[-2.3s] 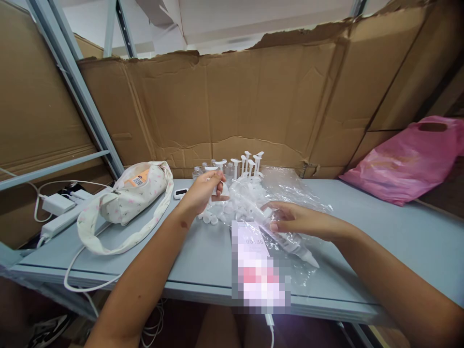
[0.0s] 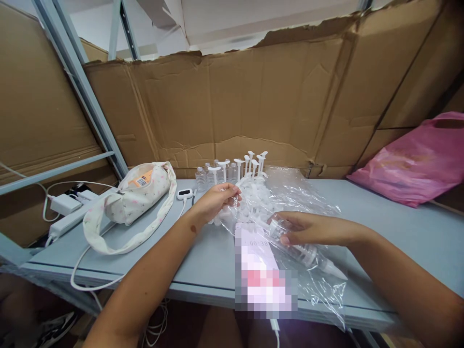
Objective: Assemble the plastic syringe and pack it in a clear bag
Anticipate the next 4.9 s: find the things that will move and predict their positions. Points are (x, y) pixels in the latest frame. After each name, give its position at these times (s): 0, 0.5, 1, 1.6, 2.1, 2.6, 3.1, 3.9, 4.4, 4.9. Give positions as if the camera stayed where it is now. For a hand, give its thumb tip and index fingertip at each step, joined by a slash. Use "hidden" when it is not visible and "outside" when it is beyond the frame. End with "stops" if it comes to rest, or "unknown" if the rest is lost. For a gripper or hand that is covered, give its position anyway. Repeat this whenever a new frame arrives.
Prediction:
clear plastic bag with syringe: (291, 249) (288, 238) (288, 231) (292, 237) (281, 169) (285, 164) (280, 182) (283, 198) (288, 226) (281, 207)
left hand: (241, 188)/(238, 194) (227, 171)/(223, 191) (235, 198)/(237, 191) (245, 192)/(251, 201) (226, 179)/(223, 171) (224, 218)/(231, 209) (225, 207)/(233, 201) (225, 211)/(234, 208) (231, 183)/(232, 183) (236, 177)/(231, 167)
right hand: (281, 239)/(265, 230) (282, 234)/(269, 223) (284, 229)/(268, 216) (286, 235)/(273, 223) (293, 197)/(293, 173) (291, 195)/(293, 174) (290, 198)/(285, 188) (289, 207)/(291, 207) (284, 223)/(291, 222) (283, 212)/(291, 212)

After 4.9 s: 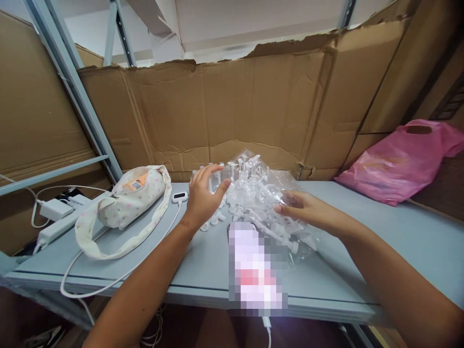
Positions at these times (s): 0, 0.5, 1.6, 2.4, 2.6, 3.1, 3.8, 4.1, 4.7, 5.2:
clear plastic bag with syringe: (272, 208) (269, 201) (270, 186) (268, 185) (268, 186) (268, 186) (269, 186) (272, 188) (269, 226) (264, 216)
left hand: (229, 179)/(224, 169) (250, 202)/(226, 172) (271, 230)/(268, 216) (266, 226)/(262, 207) (265, 226)/(261, 206) (260, 220)/(260, 205) (240, 200)/(244, 193) (219, 207)/(218, 205) (216, 178)/(216, 175) (224, 178)/(215, 168)
right hand: (274, 212)/(282, 212) (275, 214)/(270, 205) (277, 196)/(274, 190) (271, 199)/(269, 191) (269, 201)/(267, 191) (270, 200)/(268, 190) (272, 197)/(271, 190) (275, 193)/(276, 183) (268, 222)/(258, 216) (268, 215)/(259, 211)

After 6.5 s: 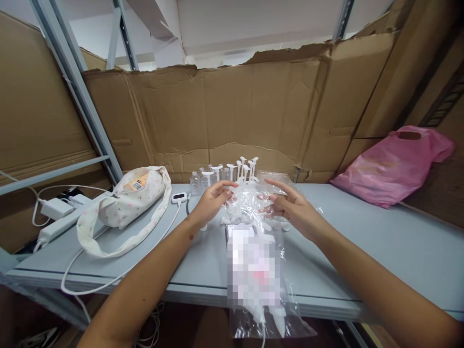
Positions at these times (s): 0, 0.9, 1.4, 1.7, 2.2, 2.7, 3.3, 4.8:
clear plastic bag with syringe: (260, 263) (256, 260) (251, 281) (250, 287) (255, 286) (269, 267) (264, 252) (348, 180)
left hand: (232, 192)/(238, 188) (238, 197)/(238, 198) (243, 213)/(245, 206) (248, 226)/(245, 229) (249, 222)/(245, 226) (238, 206)/(232, 212) (236, 193)/(225, 202) (228, 216)/(230, 215)
right hand: (269, 196)/(264, 182) (270, 198)/(265, 194) (261, 216)/(250, 211) (258, 227)/(243, 218) (254, 216)/(250, 202) (268, 198)/(272, 188) (277, 189)/(282, 185) (363, 175)/(362, 186)

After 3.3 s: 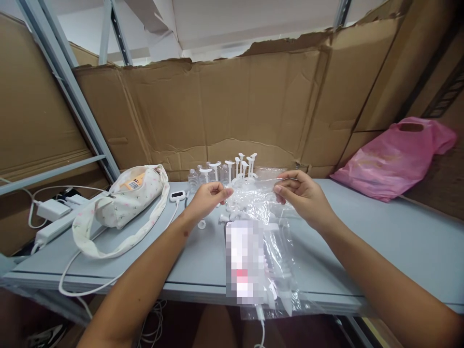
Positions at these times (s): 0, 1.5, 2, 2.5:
clear plastic bag with syringe: (262, 249) (348, 174) (371, 203) (380, 209)
left hand: (234, 190)/(223, 200) (226, 213)/(229, 212) (222, 215)/(232, 215) (224, 211)/(231, 209)
right hand: (276, 186)/(281, 181) (363, 169)/(363, 181) (358, 186)/(370, 187) (280, 180)/(287, 178)

